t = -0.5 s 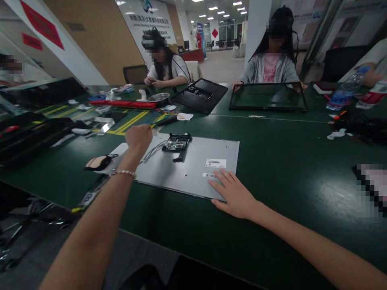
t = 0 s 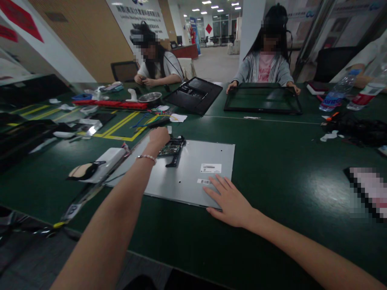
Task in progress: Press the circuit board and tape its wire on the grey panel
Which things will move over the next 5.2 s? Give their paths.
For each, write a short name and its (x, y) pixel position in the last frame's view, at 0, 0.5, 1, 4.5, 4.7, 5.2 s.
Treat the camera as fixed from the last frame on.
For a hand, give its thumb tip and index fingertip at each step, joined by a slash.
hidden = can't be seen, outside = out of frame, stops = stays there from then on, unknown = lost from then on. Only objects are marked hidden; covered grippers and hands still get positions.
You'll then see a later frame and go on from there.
circuit board in black bracket: (173, 149) (173, 149) (173, 149) (173, 149) (242, 162) (247, 165)

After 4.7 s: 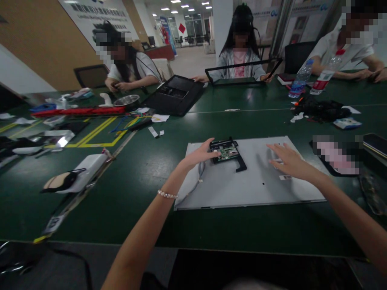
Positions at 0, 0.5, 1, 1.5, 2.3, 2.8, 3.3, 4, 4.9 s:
circuit board in black bracket: (226, 151) (230, 153) (240, 159) (244, 163) stops
long white tape strip: (153, 131) (153, 131) (153, 131) (153, 131) (153, 131) (153, 131) (150, 132) hidden (206, 156)
left hand: (220, 155)/(216, 139) (223, 166)/(221, 144) (228, 174)/(226, 144) (231, 176)/(227, 146) (178, 139)/(172, 130) (162, 134)/(160, 136) (160, 137)/(161, 139) unknown

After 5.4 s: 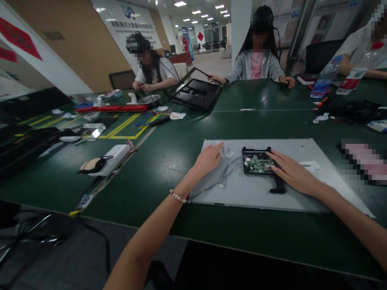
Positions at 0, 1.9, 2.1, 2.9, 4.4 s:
beige pad with black strap: (92, 165) hidden (100, 161) (142, 166) (111, 170)

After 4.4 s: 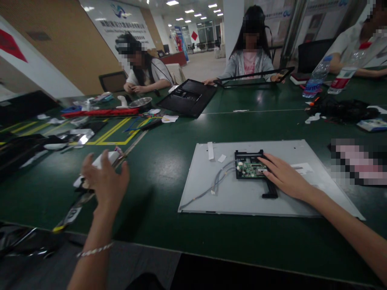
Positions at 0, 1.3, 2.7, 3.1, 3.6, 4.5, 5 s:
long white tape strip: (210, 151) (210, 151) (211, 151) (213, 151) (235, 166) (221, 175) (222, 174)
left hand: (135, 160)/(122, 145) (243, 149)/(242, 152) (210, 143)/(213, 137) (207, 143)/(211, 144) (223, 155)/(226, 157) (219, 171)/(218, 170) (217, 171)/(221, 169)
right hand: (265, 174)/(259, 159) (266, 174)/(262, 155) (267, 174)/(266, 151) (267, 174)/(266, 152) (267, 175)/(265, 153) (231, 200)/(223, 188) (231, 200)/(223, 190)

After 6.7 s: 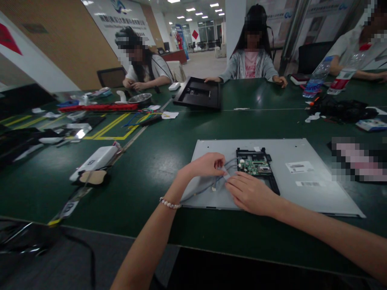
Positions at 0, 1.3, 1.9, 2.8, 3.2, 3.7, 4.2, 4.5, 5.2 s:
grey metal panel: (260, 176) (260, 176) (258, 174) (239, 174) (226, 172) (213, 169) (206, 166) (198, 165) (181, 160)
circuit board in black bracket: (253, 164) (253, 164) (253, 164) (253, 164) (221, 162) (210, 159) (199, 157) (194, 155) (175, 151)
long white tape strip: (226, 174) (227, 176) (149, 154) stops
left hand: (225, 175)/(222, 169) (225, 174)/(221, 170) (215, 151)/(214, 149) (217, 151)/(213, 149) (214, 151)/(204, 147) (203, 145)/(193, 141) (225, 153)/(219, 143) (226, 158)/(222, 146) (205, 151)/(202, 142)
right hand: (232, 196)/(225, 189) (297, 155)/(292, 151) (321, 158)/(326, 165) (294, 164)/(299, 165) (282, 171)/(281, 165) (272, 201)/(260, 175) (256, 205)/(246, 175) unknown

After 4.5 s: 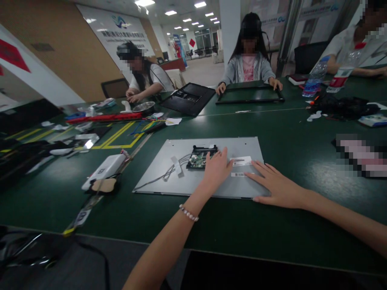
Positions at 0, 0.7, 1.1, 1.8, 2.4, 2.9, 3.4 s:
grey metal panel: (206, 168) (189, 164) stops
circuit board in black bracket: (201, 159) (183, 156) (184, 153) (180, 144) (177, 145) stops
left hand: (232, 160)/(227, 148) (211, 154)/(207, 145) (197, 153)/(187, 150) (187, 142)/(181, 143) (187, 134)/(184, 128) unknown

